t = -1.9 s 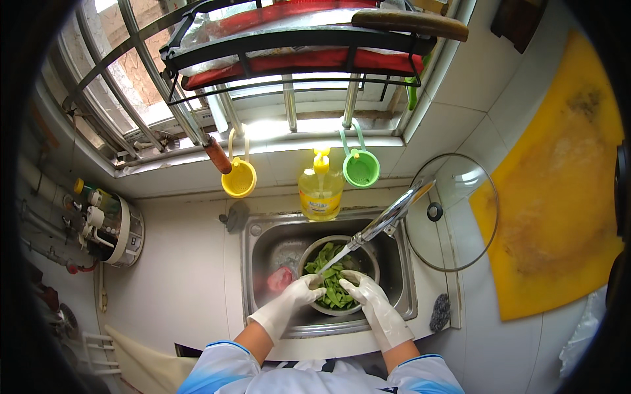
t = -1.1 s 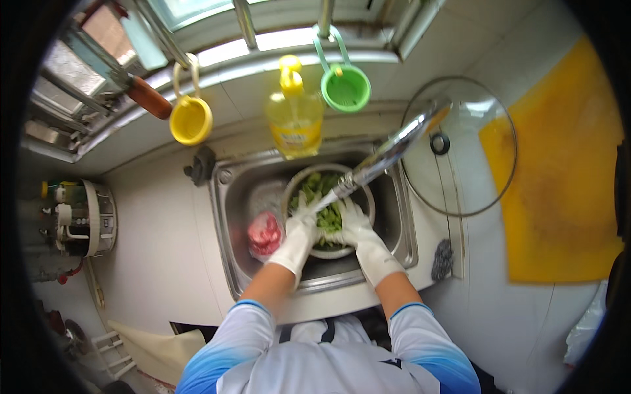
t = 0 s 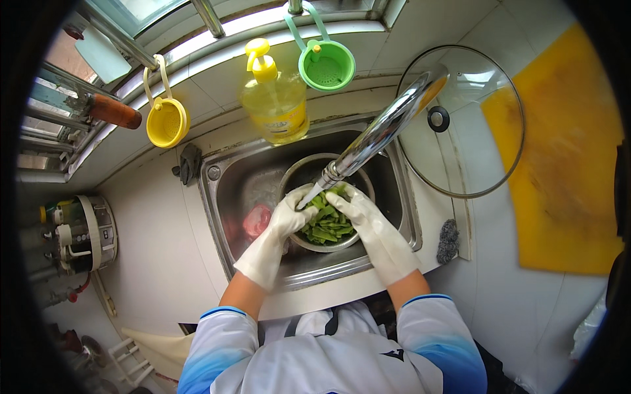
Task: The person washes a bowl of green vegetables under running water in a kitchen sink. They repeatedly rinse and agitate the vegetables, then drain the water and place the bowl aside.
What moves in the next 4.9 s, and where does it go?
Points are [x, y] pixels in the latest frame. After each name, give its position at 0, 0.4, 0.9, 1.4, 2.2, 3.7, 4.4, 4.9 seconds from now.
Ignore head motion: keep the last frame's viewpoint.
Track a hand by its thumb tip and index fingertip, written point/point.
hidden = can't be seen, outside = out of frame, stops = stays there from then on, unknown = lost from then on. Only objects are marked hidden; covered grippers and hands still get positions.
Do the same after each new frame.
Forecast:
round steel bowl: [327, 202] [327, 202] [327, 202] [327, 202] [327, 202] [327, 202] [327, 199] [348, 239]
bunch of flat green beans: [325, 216] [326, 204] [326, 203] [330, 207] [319, 199] [324, 203] [324, 201] [347, 242]
left hand: [318, 211]/[314, 188] [318, 221]/[313, 182] [310, 193]/[294, 180] [322, 197]/[317, 181] [292, 200]/[287, 185] [258, 183]/[258, 176] [283, 183]/[274, 180] [297, 223]/[289, 222]
right hand: [329, 198]/[325, 183] [339, 221]/[334, 183] [343, 184]/[352, 182] [336, 188]/[329, 180] [319, 205]/[325, 178] [369, 149]/[362, 140] [369, 204]/[370, 200] [396, 246]/[401, 233]

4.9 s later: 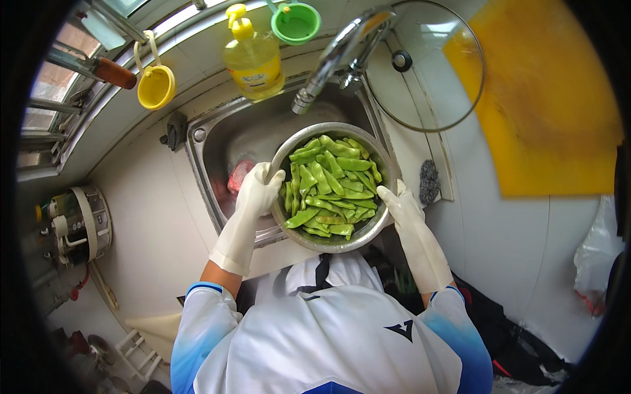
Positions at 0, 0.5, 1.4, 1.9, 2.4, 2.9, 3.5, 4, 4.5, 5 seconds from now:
round steel bowl: [332, 187] [342, 200] [340, 202] [340, 202] [340, 203] [339, 201] [338, 201] [336, 199] [342, 193] [346, 188]
bunch of flat green beans: [330, 187] [341, 199] [341, 209] [342, 209] [342, 209] [342, 208] [340, 207] [339, 205] [346, 201] [352, 195]
left hand: [281, 172]/[274, 174] [297, 180]/[288, 169] [348, 201]/[361, 177] [350, 203]/[367, 176] [349, 206]/[367, 181] [350, 205]/[365, 178] [349, 201]/[362, 174] [345, 196]/[355, 159] [349, 186]/[351, 154] [357, 180]/[357, 150]
right hand: [380, 191]/[383, 180] [384, 206]/[386, 193] [383, 203]/[384, 188] [382, 204]/[383, 187] [384, 203]/[383, 187] [383, 200]/[383, 184] [383, 195]/[382, 182] [382, 189]/[383, 178] [384, 174]/[387, 161] [385, 160]/[387, 155]

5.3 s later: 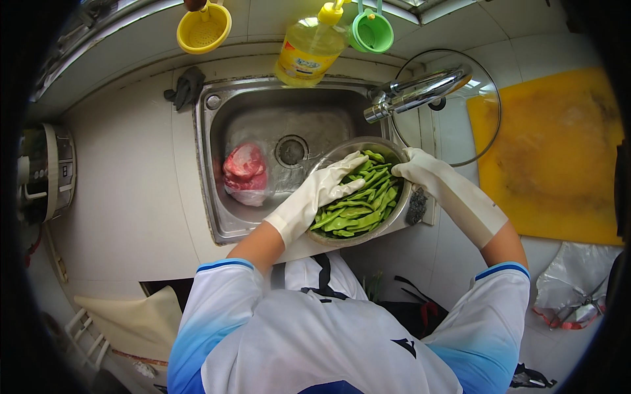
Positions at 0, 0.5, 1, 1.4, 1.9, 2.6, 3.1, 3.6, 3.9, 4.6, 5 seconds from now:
round steel bowl: [356, 191] [355, 190] [354, 186] [340, 173] [312, 154] stops
bunch of flat green beans: [359, 198] [358, 196] [355, 194] [343, 178] [305, 155] [316, 152] [316, 152] [316, 152] [316, 152] [299, 160] [308, 157]
right hand: [392, 170]/[393, 167] [394, 169]/[398, 175] [393, 167]/[395, 169] [376, 166]/[376, 157] [350, 160]/[360, 151] [357, 175]/[361, 162] [343, 189]/[342, 183] [343, 187]/[342, 180] [302, 158]/[293, 158] [287, 135]/[298, 130] [282, 144]/[295, 132]

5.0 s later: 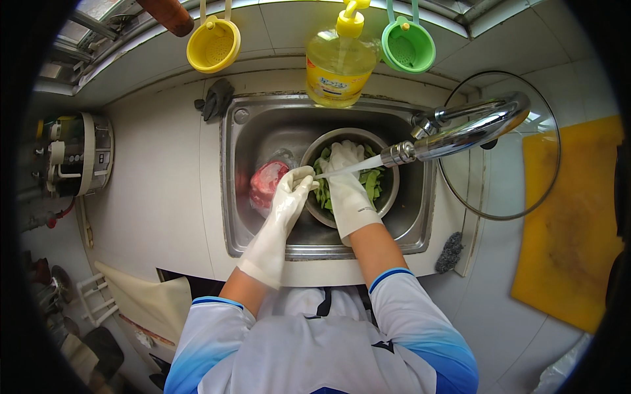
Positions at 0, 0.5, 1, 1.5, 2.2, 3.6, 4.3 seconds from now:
single green bean pod: hidden hidden [344, 199] [296, 149] [338, 158] hidden hidden
left hand: [309, 177]/[310, 169] [293, 173]/[296, 166] [334, 174]/[336, 172] [294, 157]/[297, 159] [336, 171]/[341, 172] [351, 172]/[340, 154] [336, 154]/[330, 142]
right hand: [321, 162]/[336, 151] [321, 157]/[332, 155] [342, 171]/[335, 164] [354, 170]/[359, 161] [337, 121]/[326, 131] [359, 160]/[359, 156] [347, 159]/[351, 148]

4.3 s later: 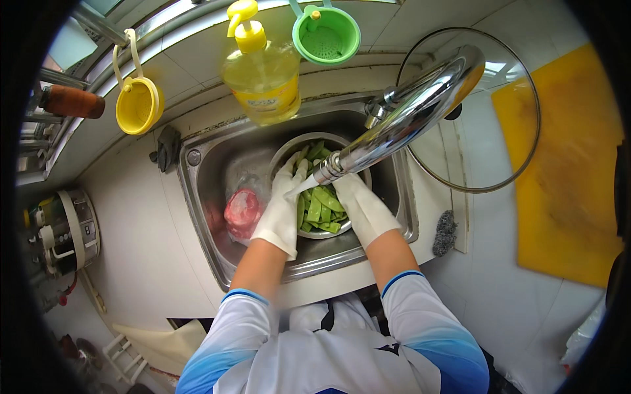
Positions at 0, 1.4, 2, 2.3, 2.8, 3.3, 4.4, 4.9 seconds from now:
left hand: [305, 163]/[298, 152] [310, 185]/[297, 164] [297, 174]/[298, 166] [293, 188]/[286, 174] [294, 184]/[289, 165] [321, 171]/[309, 155] [320, 178]/[322, 158] [284, 186]/[279, 174]
right hand: [318, 165]/[321, 152] [332, 192]/[335, 168] [333, 171]/[333, 166] [310, 178]/[318, 150] [311, 178]/[317, 159] [340, 163]/[348, 154] [339, 166]/[331, 162] [302, 191]/[310, 156]

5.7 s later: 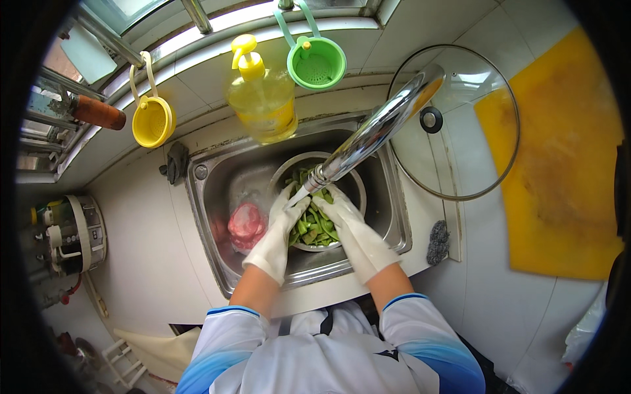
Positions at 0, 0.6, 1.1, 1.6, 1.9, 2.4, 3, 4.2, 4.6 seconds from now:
bunch of flat green beans: [314, 214] [324, 200] [314, 204] [312, 209] [311, 195] [316, 202] [322, 215] [320, 208] [318, 197]
left hand: [307, 199]/[293, 181] [332, 217]/[326, 192] [315, 224]/[311, 198] [305, 219]/[292, 196] [318, 215]/[306, 185] [302, 198]/[281, 177] [313, 210]/[313, 202] [310, 228]/[306, 195] [315, 229]/[314, 201]
right hand: [314, 199]/[322, 179] [356, 189]/[356, 178] [313, 196]/[316, 172] [315, 213]/[311, 183] [315, 209]/[325, 173] [325, 178]/[340, 161] [324, 203]/[325, 190] [332, 231]/[327, 202] [338, 216]/[334, 205]

